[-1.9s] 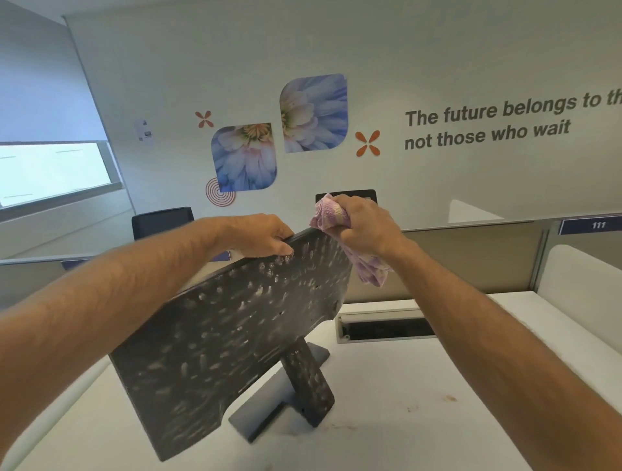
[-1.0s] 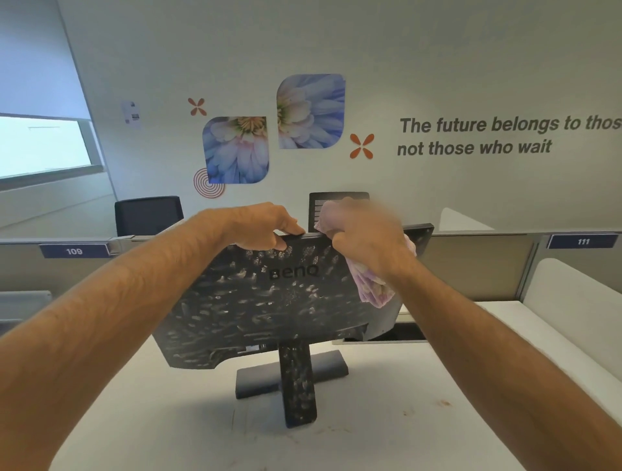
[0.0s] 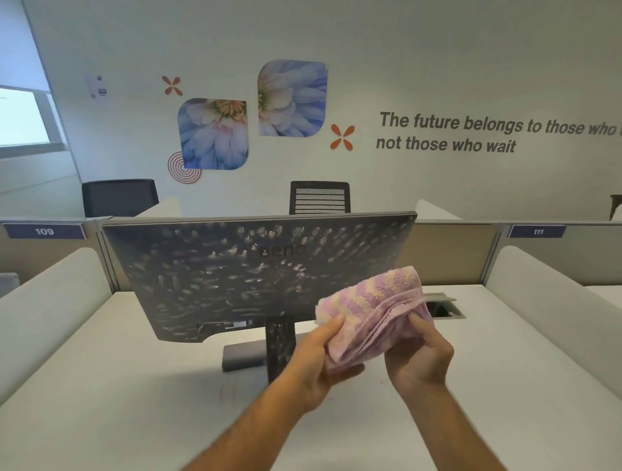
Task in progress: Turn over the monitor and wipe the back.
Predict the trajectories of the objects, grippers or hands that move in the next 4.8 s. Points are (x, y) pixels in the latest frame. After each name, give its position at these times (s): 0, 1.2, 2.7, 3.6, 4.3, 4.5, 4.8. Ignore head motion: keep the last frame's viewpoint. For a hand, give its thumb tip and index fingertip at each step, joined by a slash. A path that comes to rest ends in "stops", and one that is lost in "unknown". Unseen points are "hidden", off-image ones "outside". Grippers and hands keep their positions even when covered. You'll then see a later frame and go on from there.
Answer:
black BenQ monitor: (262, 275) (269, 272) (272, 270) stops
pink striped cloth: (373, 314) (394, 265) (382, 263) (383, 265) (376, 288) (373, 287) (366, 292)
left hand: (345, 315)/(356, 325) (356, 202)/(344, 209) (353, 208)/(340, 212) (354, 210)/(342, 211) (353, 208)/(340, 213) (353, 209)/(341, 212) (354, 208)/(343, 209)
right hand: (412, 309)/(399, 293) (406, 236)/(430, 228) (379, 247)/(403, 232) (392, 237)/(413, 229) (388, 260)/(399, 261) (369, 271)/(390, 262) (364, 278)/(382, 268)

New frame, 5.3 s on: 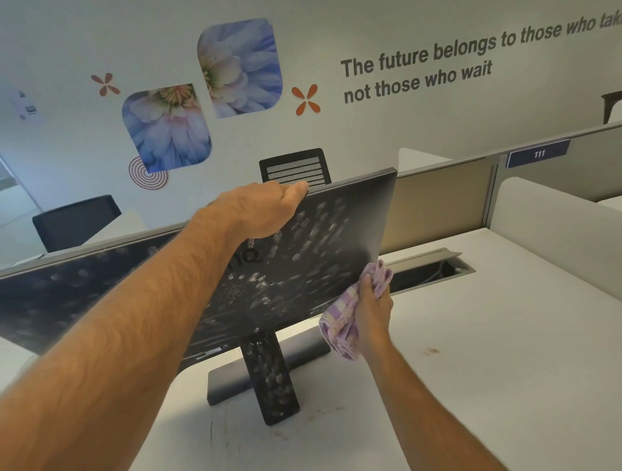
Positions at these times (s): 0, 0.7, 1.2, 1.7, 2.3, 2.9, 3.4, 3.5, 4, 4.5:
pink striped cloth: (352, 310) (351, 319) (351, 317) (332, 340) (339, 321) (338, 347) (348, 329) (359, 328) (347, 338) (361, 339)
right hand: (359, 270)/(363, 268) (361, 282)/(365, 282) (360, 292)/(363, 292) (341, 300)/(342, 300) (347, 282)/(351, 281) (314, 366)/(317, 337) (345, 362)/(325, 332) (360, 362)/(338, 330) (344, 370)/(323, 339) (338, 370)/(341, 323)

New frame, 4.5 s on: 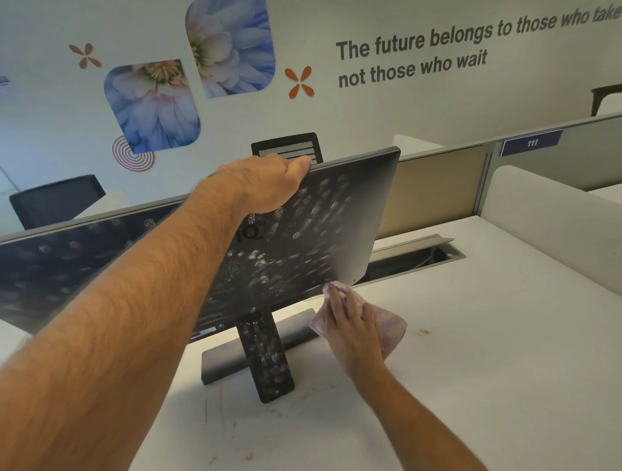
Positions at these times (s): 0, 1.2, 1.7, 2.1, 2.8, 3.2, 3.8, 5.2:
pink striped cloth: (356, 320) (347, 320) (355, 242) (347, 233) (358, 202) (347, 207) (353, 227) (309, 301)
left hand: (308, 154)/(291, 166) (308, 155)/(290, 170) (271, 159)/(257, 167) (235, 166)/(218, 182) (232, 165)/(213, 177) (231, 165)/(212, 177) (232, 165)/(217, 181) (233, 166)/(220, 187)
right hand: (332, 349)/(336, 304) (348, 289)/(356, 287) (361, 211)/(382, 204) (345, 209)/(375, 187) (334, 200)/(354, 161) (332, 238)/(325, 200) (333, 241)/(352, 201) (307, 277)/(332, 266)

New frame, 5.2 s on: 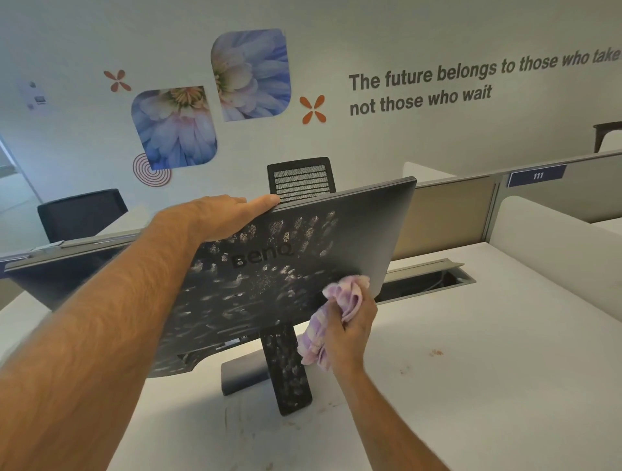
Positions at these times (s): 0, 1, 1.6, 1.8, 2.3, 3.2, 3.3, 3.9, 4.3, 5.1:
pink striped cloth: (331, 316) (308, 324) (310, 316) (314, 314) (313, 300) (328, 272) (333, 270) (335, 251) (339, 247) (322, 238)
left hand: (277, 192)/(258, 208) (276, 193)/(255, 204) (275, 193)/(255, 205) (277, 193)/(255, 205) (276, 195)/(250, 200) (199, 208)/(177, 202) (182, 211)/(164, 208) stops
right hand: (330, 293)/(353, 284) (308, 304)/(330, 291) (311, 285)/(336, 277) (315, 285)/(340, 276) (317, 267)/(345, 257) (312, 273)/(337, 239) (321, 262)/(353, 234) (314, 251)/(338, 215) (328, 236)/(354, 208) (303, 232)/(322, 196)

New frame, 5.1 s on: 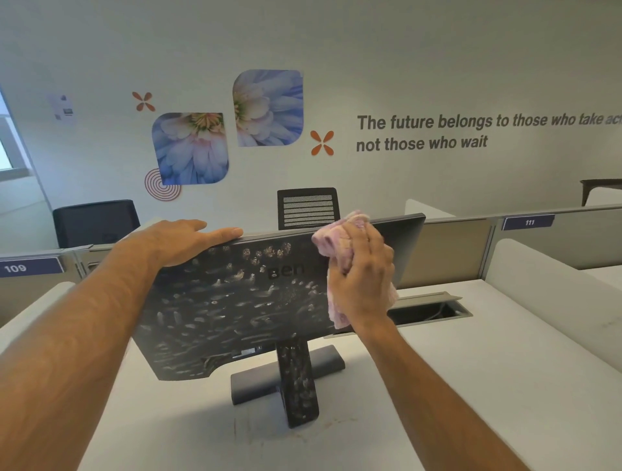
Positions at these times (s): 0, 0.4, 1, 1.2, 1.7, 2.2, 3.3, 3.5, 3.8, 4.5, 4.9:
pink striped cloth: (347, 260) (336, 271) (342, 310) (334, 316) (337, 332) (330, 333) (352, 336) (357, 335) (348, 311) (334, 302) (325, 302)
left hand: (237, 231)/(207, 226) (236, 232)/(206, 227) (237, 231)/(207, 227) (235, 230)/(206, 229) (236, 231)/(207, 229) (235, 229)/(205, 228) (236, 230)/(206, 231) (235, 232)/(207, 232) (236, 231)/(207, 229) (235, 231)/(206, 222) (220, 234)/(190, 221)
right hand: (331, 254)/(349, 225) (318, 280)/(324, 243) (328, 330)/(317, 301) (320, 336)/(310, 307) (327, 356)/(309, 330) (318, 362)/(302, 335) (349, 368)/(328, 340) (355, 371)/(332, 344) (332, 334)/(326, 304) (317, 316)/(307, 293) (307, 315)/(298, 291)

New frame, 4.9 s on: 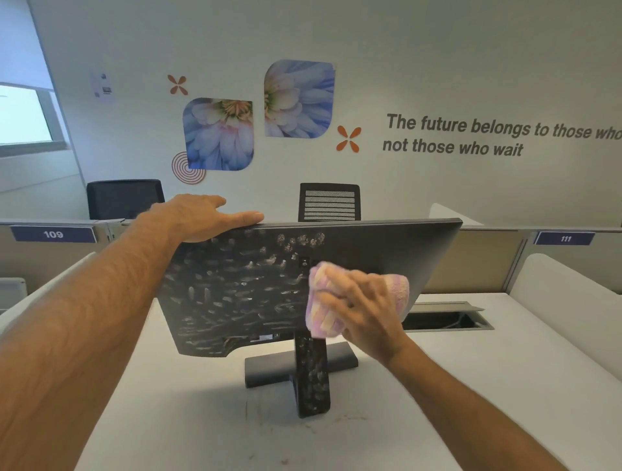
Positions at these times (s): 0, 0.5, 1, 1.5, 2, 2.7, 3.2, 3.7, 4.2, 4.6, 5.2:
pink striped cloth: (350, 297) (338, 287) (328, 300) (335, 265) (332, 258) (309, 251) (293, 250) (299, 280) (326, 312) (326, 321) (328, 339)
left hand: (255, 218)/(222, 203) (241, 219)/(211, 208) stops
right hand: (330, 308)/(324, 283) (319, 303)/(315, 275) (314, 317)/(300, 288) (320, 280)/(318, 243) (308, 266)/(313, 229) (292, 261)/(292, 224) (269, 268)/(260, 230) (287, 292)/(271, 266) (315, 339)/(295, 314) (314, 349)/(294, 325) (318, 363)/(296, 341)

